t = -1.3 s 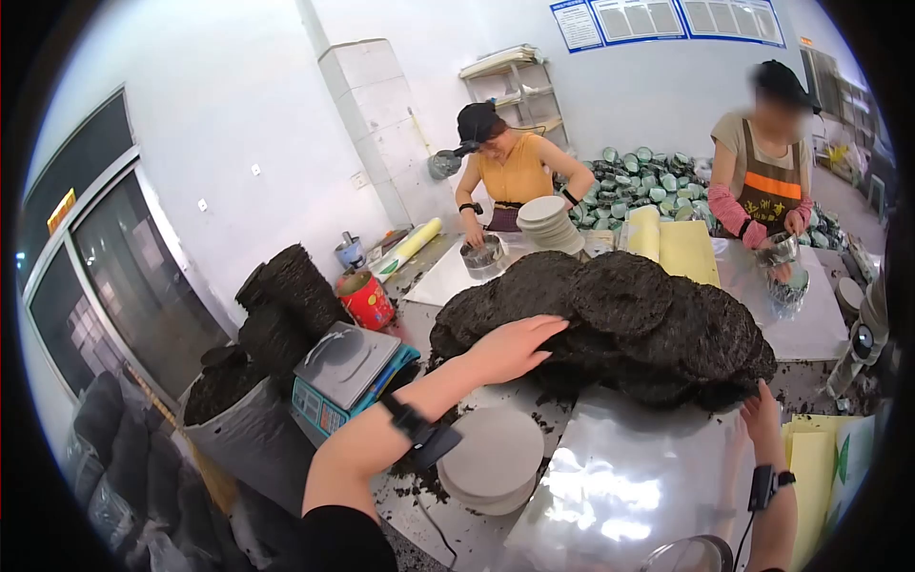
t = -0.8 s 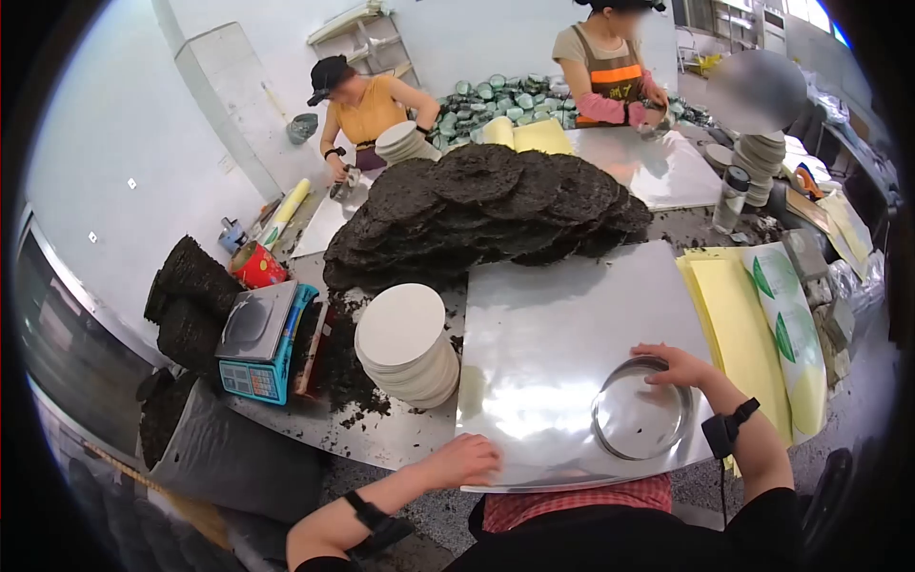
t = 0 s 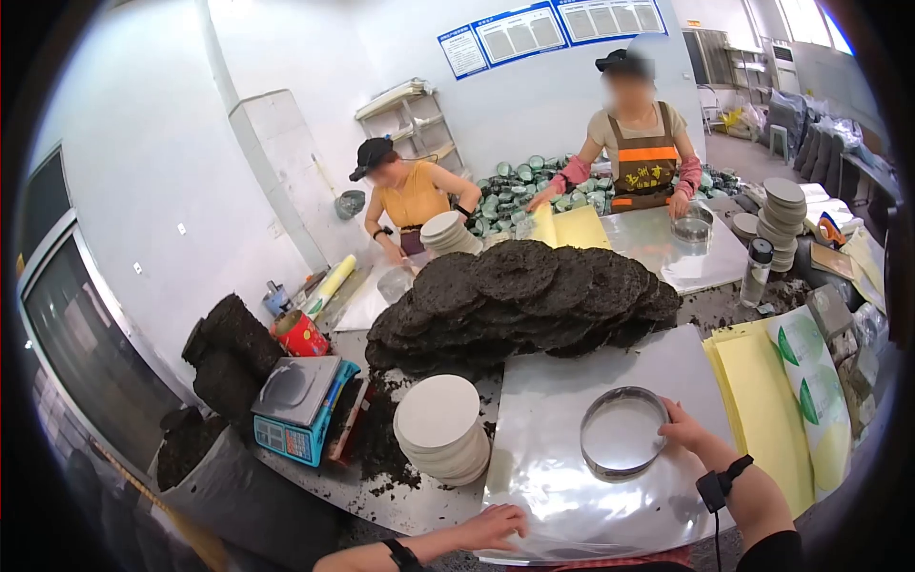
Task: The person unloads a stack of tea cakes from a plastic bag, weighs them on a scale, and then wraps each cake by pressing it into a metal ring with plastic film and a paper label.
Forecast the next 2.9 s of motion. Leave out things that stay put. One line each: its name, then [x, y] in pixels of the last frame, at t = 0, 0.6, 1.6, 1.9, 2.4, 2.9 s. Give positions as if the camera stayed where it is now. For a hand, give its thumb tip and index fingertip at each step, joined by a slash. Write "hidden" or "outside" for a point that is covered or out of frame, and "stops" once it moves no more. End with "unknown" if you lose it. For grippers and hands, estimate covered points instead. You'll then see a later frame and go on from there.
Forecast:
round metal ring: [625, 432] [625, 433] [615, 451] [609, 432] stops
left hand: [517, 544]/[520, 535] [518, 538]/[517, 536] [522, 471]/[516, 482] [538, 519]/[535, 512] [420, 443]/[420, 404] [456, 439]/[455, 404]
right hand: [658, 432]/[657, 398] [660, 431]/[656, 399] [650, 461]/[655, 429] [616, 556]/[596, 528] [625, 357]/[606, 337] [537, 285]/[516, 271]

